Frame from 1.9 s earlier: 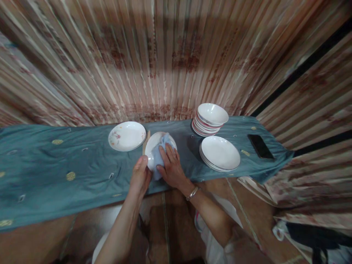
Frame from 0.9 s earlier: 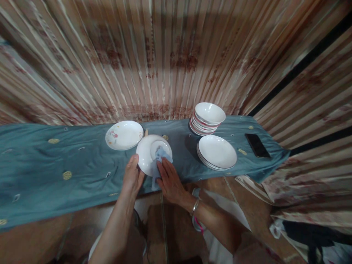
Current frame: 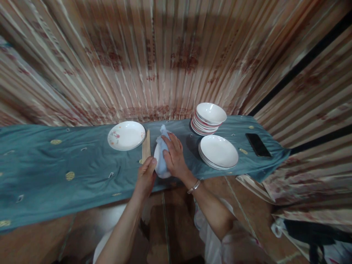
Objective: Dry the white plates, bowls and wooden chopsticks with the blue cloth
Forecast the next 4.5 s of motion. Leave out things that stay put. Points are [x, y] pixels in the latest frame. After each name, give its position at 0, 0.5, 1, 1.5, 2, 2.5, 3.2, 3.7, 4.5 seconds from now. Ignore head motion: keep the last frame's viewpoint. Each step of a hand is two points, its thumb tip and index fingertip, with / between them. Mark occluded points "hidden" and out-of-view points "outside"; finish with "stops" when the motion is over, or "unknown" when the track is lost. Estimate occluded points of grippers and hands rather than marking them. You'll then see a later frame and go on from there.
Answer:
white shallow plate: [166, 157] [165, 156] [159, 157] [150, 153] [157, 151] [166, 153] [167, 155] [167, 154] [157, 157]
light blue cloth: [162, 149] [175, 148] [171, 154] [163, 156] [156, 157] [162, 151] [175, 145] [179, 145] [174, 153]
left hand: [159, 159]/[158, 162] [157, 159]/[157, 162] [147, 154]/[146, 157] [140, 152]/[140, 155] [147, 154]/[148, 155] [157, 158]/[157, 163] [161, 161]/[162, 167] [159, 161]/[160, 167] [140, 153]/[140, 154]
right hand: [165, 151]/[163, 137] [180, 142]/[174, 138] [175, 152]/[174, 145] [158, 174]/[162, 156] [156, 175]/[151, 161] [161, 165]/[158, 150] [179, 142]/[176, 131] [180, 140]/[173, 135] [176, 149]/[171, 145]

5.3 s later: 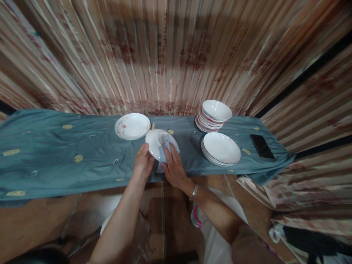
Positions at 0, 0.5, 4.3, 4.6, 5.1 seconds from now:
white shallow plate: [161, 146] [174, 144] [161, 145] [159, 147] [170, 148]
light blue cloth: [164, 150] [165, 147] hidden [183, 148] [166, 150]
left hand: [150, 142]/[150, 144] [164, 146]/[163, 146] [148, 151]/[145, 145] [150, 151]/[146, 148] [168, 159]/[163, 155]

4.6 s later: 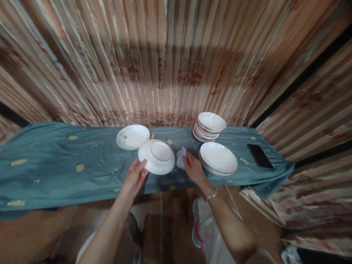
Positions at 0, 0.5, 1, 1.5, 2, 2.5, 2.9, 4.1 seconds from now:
white shallow plate: [157, 156] [166, 157] [169, 162] [170, 162] [170, 161] [170, 161] [169, 161] [158, 157]
light blue cloth: [181, 158] [163, 159] [170, 148] [172, 146] [177, 153] [176, 155] [177, 156] [174, 161]
left hand: [148, 160]/[145, 157] [165, 168]/[161, 164] [173, 174]/[170, 170] [171, 175]/[170, 171] [172, 176]/[168, 173] [170, 175]/[168, 172] [168, 173]/[165, 169] [150, 157]/[146, 156]
right hand: [182, 157]/[180, 155] [163, 169]/[161, 151] [171, 155]/[167, 142] [176, 146]/[168, 139] [179, 143]/[173, 139] [179, 143]/[173, 141] [179, 146]/[173, 149] [176, 150]/[171, 151]

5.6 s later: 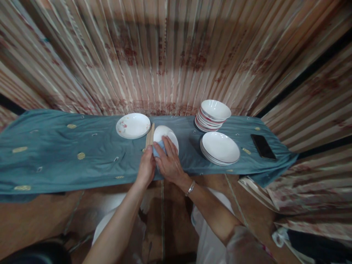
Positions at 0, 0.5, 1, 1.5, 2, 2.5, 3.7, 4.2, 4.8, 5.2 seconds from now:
light blue cloth: [159, 149] [166, 151] [162, 148] [171, 148] [171, 147] [165, 152] [172, 158] [165, 155] [170, 144] [171, 147]
left hand: [151, 145]/[158, 146] [160, 149]/[161, 151] [158, 151]/[159, 145] [163, 153]/[164, 146] [166, 153]/[165, 147] [164, 153]/[160, 143] [164, 153]/[159, 141] [164, 152]/[160, 143] [169, 157]/[165, 146] [169, 158]/[165, 146]
right hand: [156, 158]/[154, 144] [167, 147]/[166, 134] [160, 155]/[157, 140] [173, 143]/[172, 130] [171, 144]/[172, 136] [166, 153]/[163, 143] [172, 157]/[170, 150] [168, 165]/[162, 154] [170, 150]/[167, 139] [173, 144]/[170, 134]

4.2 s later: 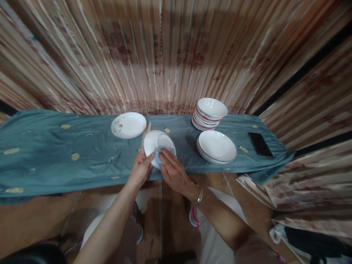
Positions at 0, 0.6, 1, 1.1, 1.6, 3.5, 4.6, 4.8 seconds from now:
light blue cloth: [160, 155] [164, 144] [167, 146] [167, 145] [170, 149] [182, 159] [167, 144] [162, 142]
left hand: [158, 152]/[155, 143] [163, 157]/[160, 146] [163, 158]/[160, 146] [163, 158]/[160, 146] [161, 155]/[157, 144] [153, 157]/[151, 151] [150, 156]/[144, 147] [150, 157]/[144, 147]
right hand: [162, 165]/[156, 154] [165, 150]/[161, 138] [168, 143]/[165, 134] [169, 142]/[167, 134] [172, 146]/[170, 140] [180, 147]/[181, 152] [168, 149]/[165, 144] [164, 148]/[160, 139]

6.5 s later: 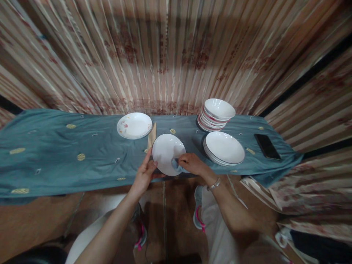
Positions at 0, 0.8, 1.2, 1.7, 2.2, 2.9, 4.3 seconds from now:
light blue cloth: [178, 165] [170, 146] [165, 147] [157, 150] [162, 166] [178, 169] [172, 143]
right hand: [181, 162]/[180, 168] [172, 153]/[167, 145] [166, 153]/[162, 144] [160, 158]/[153, 148] [164, 168]/[156, 165] [178, 171]/[174, 173] [174, 147]/[171, 136]

